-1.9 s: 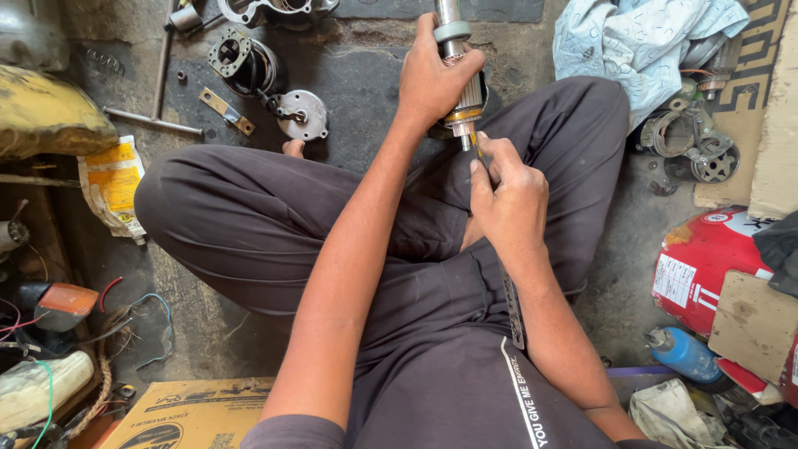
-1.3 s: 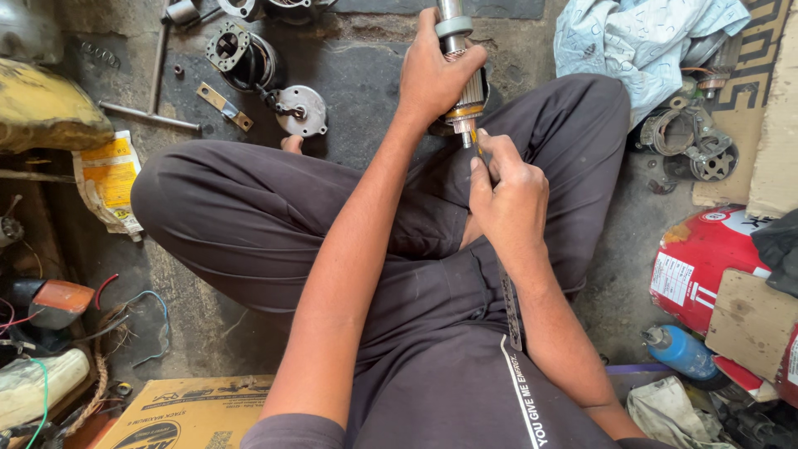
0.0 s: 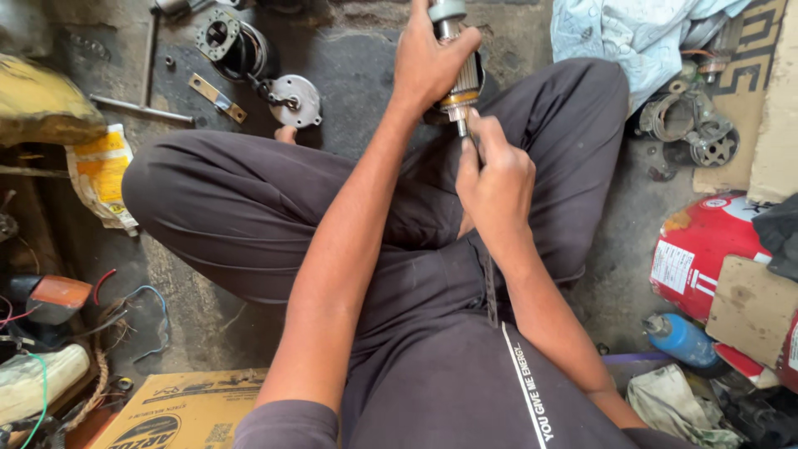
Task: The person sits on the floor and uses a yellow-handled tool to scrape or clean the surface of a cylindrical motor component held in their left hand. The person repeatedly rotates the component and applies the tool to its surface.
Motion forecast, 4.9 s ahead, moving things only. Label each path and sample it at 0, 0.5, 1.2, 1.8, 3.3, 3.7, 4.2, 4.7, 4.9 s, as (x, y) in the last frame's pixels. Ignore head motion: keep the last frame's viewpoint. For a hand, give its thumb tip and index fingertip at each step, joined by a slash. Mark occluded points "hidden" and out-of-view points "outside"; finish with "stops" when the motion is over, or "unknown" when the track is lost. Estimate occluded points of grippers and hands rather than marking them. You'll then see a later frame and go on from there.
left hand: (474, 36)/(443, 9) (476, 33)/(446, 25) (474, 31)/(445, 27) (474, 30)/(448, 30) (474, 31)/(444, 28) (472, 23)/(446, 26) (476, 30)/(452, 37) (476, 24)/(448, 27) (475, 26)/(449, 28)

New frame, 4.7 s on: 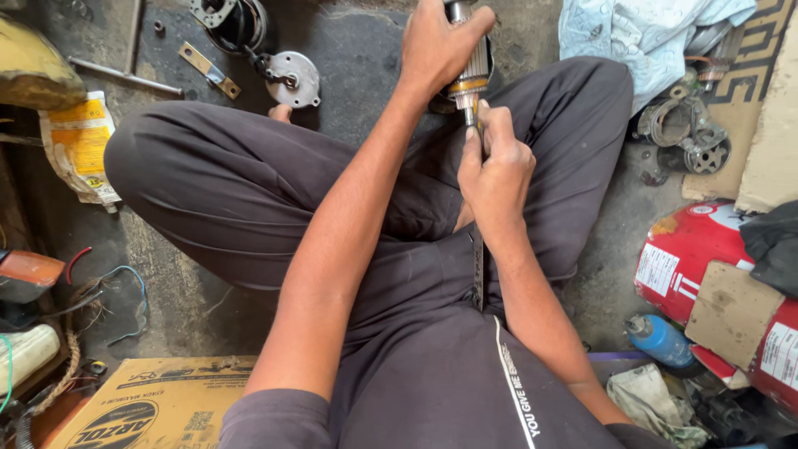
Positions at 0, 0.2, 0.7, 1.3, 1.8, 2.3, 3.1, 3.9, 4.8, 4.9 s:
yellow-tipped hacksaw blade: (480, 207) (480, 207) (494, 233) (495, 207) (495, 206) (489, 197) (494, 205) stops
right hand: (475, 129)/(481, 112) (470, 124)/(477, 109) (469, 152)/(478, 131) (479, 136)/(492, 102) (477, 134)/(483, 107) (476, 126)/(481, 101) (476, 133)/(483, 104) stops

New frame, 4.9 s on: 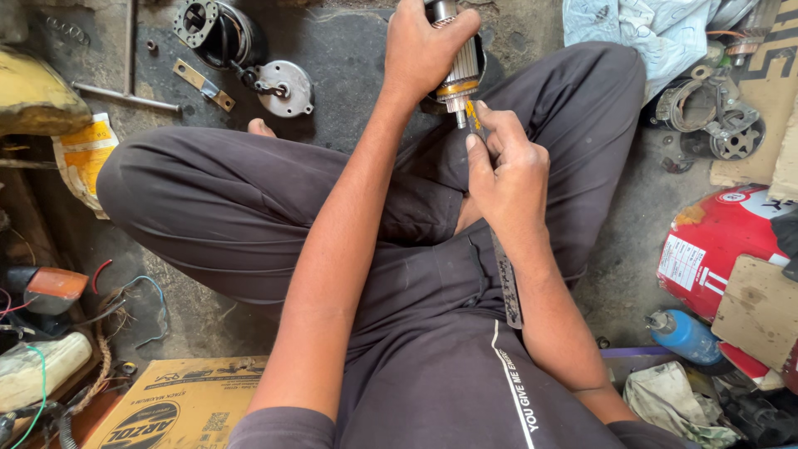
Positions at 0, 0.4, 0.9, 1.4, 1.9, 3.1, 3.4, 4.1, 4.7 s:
yellow-tipped hacksaw blade: (496, 215) (493, 213) (494, 219) (491, 212) (501, 220) (516, 227) (503, 215) (506, 214) (498, 217)
left hand: (470, 17)/(444, 12) (469, 16)/(447, 15) (469, 14)/(447, 22) (473, 18)/(452, 26) (471, 13)/(448, 19) (474, 13)/outside (475, 16)/outside (470, 18)/outside (473, 21)/(456, 4)
right hand: (473, 139)/(479, 109) (474, 137)/(479, 107) (475, 138)/(477, 114) (475, 138)/(478, 115) (477, 137)/(479, 110) (499, 153)/(517, 119) (479, 138)/(489, 108) (477, 131)/(477, 105) (475, 137)/(478, 111)

